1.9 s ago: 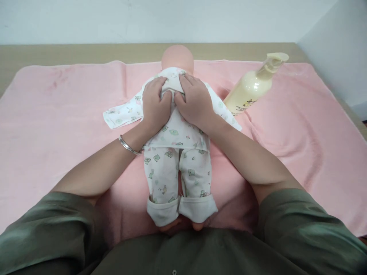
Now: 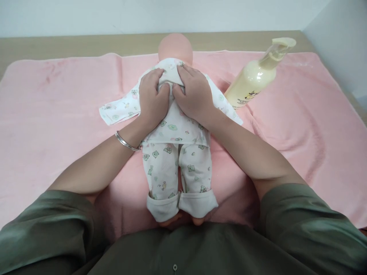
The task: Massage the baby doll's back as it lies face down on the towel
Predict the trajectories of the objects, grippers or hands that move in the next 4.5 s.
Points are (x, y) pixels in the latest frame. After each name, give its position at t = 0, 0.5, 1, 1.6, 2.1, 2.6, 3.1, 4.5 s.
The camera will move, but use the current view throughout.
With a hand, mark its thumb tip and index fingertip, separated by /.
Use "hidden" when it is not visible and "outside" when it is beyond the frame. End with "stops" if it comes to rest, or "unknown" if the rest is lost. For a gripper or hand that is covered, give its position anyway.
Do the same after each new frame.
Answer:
right hand: (176, 83)/(170, 72) (176, 83)/(167, 70) (177, 83)/(167, 70) (176, 84)/(170, 70) (174, 85)/(164, 76) (171, 84)/(164, 77) (175, 83)/(170, 78) (169, 86)/(162, 73)

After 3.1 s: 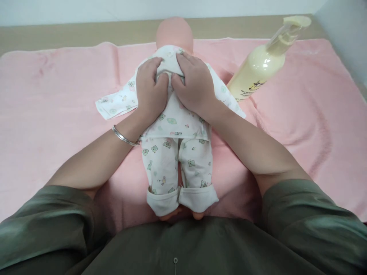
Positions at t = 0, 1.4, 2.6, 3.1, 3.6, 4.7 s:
left hand: (169, 76)/(169, 61) (162, 79)/(166, 61) (167, 77)/(166, 60) (163, 79)/(167, 62) (160, 79)/(167, 62) (159, 81)/(165, 63)
right hand: (174, 73)/(169, 68) (167, 76)/(161, 62) (170, 74)/(164, 55) (171, 75)/(166, 55) (170, 78)/(160, 58) (174, 76)/(165, 63)

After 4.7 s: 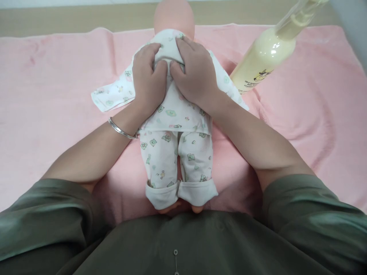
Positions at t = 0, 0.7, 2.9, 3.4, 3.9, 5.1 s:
baby doll in white patterned pajamas: (174, 110) (174, 110) (175, 109) (175, 109) (174, 108) (175, 118)
right hand: (174, 65)/(164, 50) (175, 60)/(168, 49) (175, 61)/(171, 53) (177, 62)/(171, 47) (178, 61)/(171, 49) (166, 60)/(171, 44)

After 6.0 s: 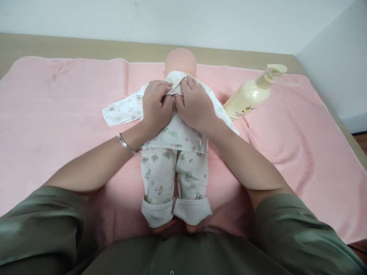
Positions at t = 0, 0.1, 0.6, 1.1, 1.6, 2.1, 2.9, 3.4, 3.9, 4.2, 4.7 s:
left hand: (172, 93)/(174, 95) (172, 93)/(173, 91) (171, 93)/(174, 84) (171, 93)/(173, 86) (170, 94)/(175, 90) (173, 94)/(175, 89) (169, 94)/(173, 85) stops
right hand: (178, 94)/(182, 80) (178, 93)/(183, 79) (177, 94)/(179, 78) (175, 96)/(179, 78) (174, 91)/(180, 82) (177, 93)/(181, 80) (174, 102)/(171, 86) (177, 95)/(178, 78) (181, 97)/(178, 74) (181, 95)/(177, 65) (178, 99)/(174, 79)

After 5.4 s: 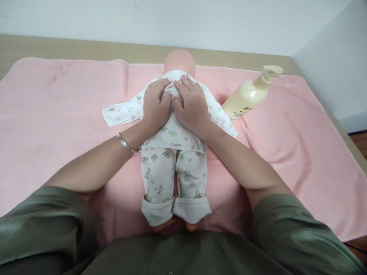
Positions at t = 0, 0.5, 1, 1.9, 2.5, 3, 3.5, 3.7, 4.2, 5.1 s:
right hand: (178, 98)/(174, 81) (177, 97)/(172, 80) (177, 97)/(172, 80) (176, 92)/(181, 74) (177, 97)/(180, 81) (177, 101)/(182, 84) (178, 96)/(185, 83) (178, 93)/(186, 78) (178, 96)/(182, 83) (178, 95)/(180, 79)

